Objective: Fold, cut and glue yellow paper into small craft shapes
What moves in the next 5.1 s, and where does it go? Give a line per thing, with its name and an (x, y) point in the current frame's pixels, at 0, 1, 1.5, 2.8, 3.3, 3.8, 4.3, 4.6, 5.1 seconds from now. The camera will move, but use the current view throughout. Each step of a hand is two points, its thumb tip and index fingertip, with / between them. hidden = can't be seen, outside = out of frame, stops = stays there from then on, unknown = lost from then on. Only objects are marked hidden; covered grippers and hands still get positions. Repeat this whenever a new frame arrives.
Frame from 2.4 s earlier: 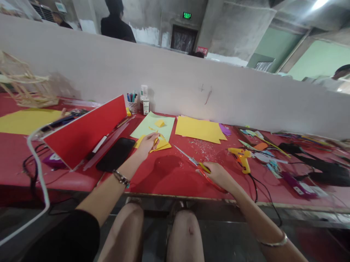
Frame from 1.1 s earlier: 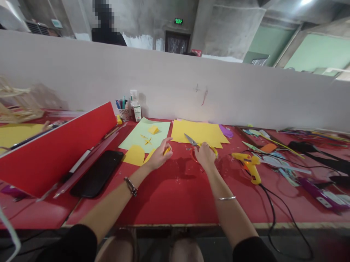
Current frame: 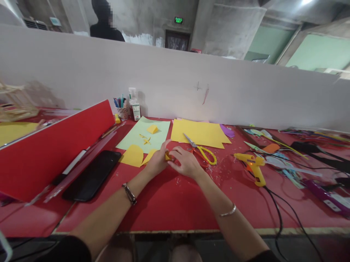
folded yellow paper wedge: (168, 156) (171, 155) (175, 151) (173, 152) (173, 151) stops
left hand: (171, 160)/(171, 140) (173, 158)/(172, 152) (170, 150)/(163, 161) (167, 142)/(169, 152) (167, 142)/(173, 148) (165, 140)/(172, 147) (166, 142)/(173, 147) (168, 142)/(174, 150) (170, 147)/(171, 148)
right hand: (169, 162)/(167, 159) (172, 154)/(171, 159) (177, 149)/(177, 154) (168, 165)/(165, 149) (168, 163)/(165, 146) (169, 160)/(166, 149) (170, 158)/(168, 147) (170, 158)/(168, 148) (176, 155)/(170, 151)

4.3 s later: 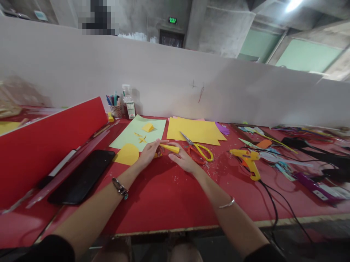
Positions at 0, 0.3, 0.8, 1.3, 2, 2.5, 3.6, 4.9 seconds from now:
folded yellow paper wedge: (171, 148) (171, 148) (170, 146) (157, 146) (155, 154) stops
petal-shaped yellow paper: (127, 154) (127, 154) (127, 154) (127, 154) (134, 155) (132, 155) (150, 147) hidden
left hand: (163, 139)/(170, 144) (164, 140)/(171, 148) (167, 145)/(168, 146) (153, 143)/(154, 145) (138, 152)/(127, 150) (140, 153)/(125, 149) (159, 140)/(155, 138) (168, 187)/(170, 190)
right hand: (167, 155)/(164, 145) (167, 156)/(165, 145) (172, 152)/(167, 149) (179, 149)/(174, 149) (179, 151)/(174, 152) (178, 151)/(173, 153) (170, 153)/(166, 146) (199, 182)/(195, 174)

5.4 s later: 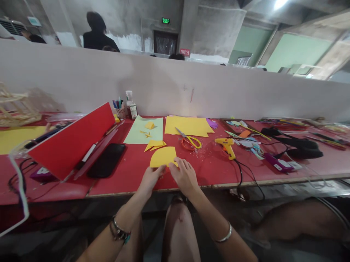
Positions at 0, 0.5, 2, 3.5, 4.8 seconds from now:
petal-shaped yellow paper: (164, 157) (169, 171) stops
left hand: (167, 165)/(164, 170) (165, 184)/(170, 176) (165, 170)/(158, 180) (166, 176)/(165, 178) (164, 175)/(159, 179)
right hand: (172, 167)/(168, 165) (178, 178)/(176, 179) (180, 173)/(181, 175) (182, 173)/(179, 175) (184, 172)/(183, 174)

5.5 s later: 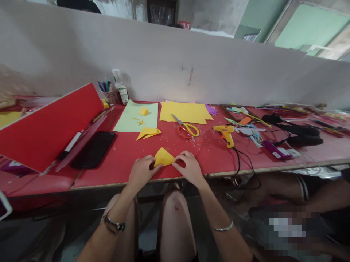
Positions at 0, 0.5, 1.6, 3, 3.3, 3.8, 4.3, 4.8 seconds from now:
left hand: (160, 163)/(154, 169) (159, 162)/(153, 169) (159, 164)/(154, 168) (164, 163)/(157, 165) (163, 163)/(155, 165) (158, 163)/(154, 167) (152, 164)/(154, 160) (152, 167)/(158, 161)

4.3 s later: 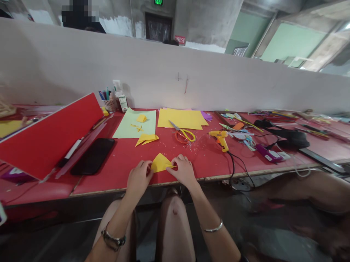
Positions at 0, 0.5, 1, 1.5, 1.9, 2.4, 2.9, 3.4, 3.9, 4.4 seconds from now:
petal-shaped yellow paper: (161, 163) (161, 163) (162, 162) (163, 162) (165, 164) (167, 163) (167, 169) stops
left hand: (151, 169)/(152, 165) (150, 172)/(156, 166) (161, 185)/(161, 169) (158, 184)/(161, 170) (159, 182)/(160, 170) (166, 182)/(164, 168) (165, 183)/(162, 174) (162, 179)/(159, 180) (158, 175)/(153, 180) (156, 174)/(151, 180)
right hand: (167, 168)/(172, 167) (169, 167)/(172, 167) (166, 168)/(171, 166) (176, 166)/(178, 165) (180, 163)/(167, 159) (170, 175)/(168, 165) (170, 185)/(167, 172) (171, 175)/(168, 176) (169, 171)/(175, 175) (169, 169)/(173, 173)

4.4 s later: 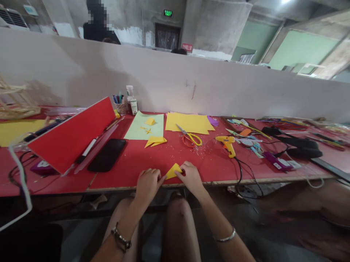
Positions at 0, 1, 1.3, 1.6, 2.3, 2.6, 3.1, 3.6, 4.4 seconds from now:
left hand: (164, 176)/(159, 181) (161, 179)/(170, 175) (161, 179)/(169, 174) (161, 179)/(169, 171) (169, 179)/(171, 178) (169, 180)/(169, 181) (168, 177)/(164, 181) (166, 176)/(161, 181) (161, 179)/(170, 173)
right hand: (176, 171)/(181, 176) (184, 163)/(184, 167) (172, 187)/(167, 181) (177, 180)/(174, 171) (179, 181)/(175, 179) (182, 179)/(176, 178) (175, 173)/(180, 176) (174, 172)/(180, 174) (177, 171)/(176, 169)

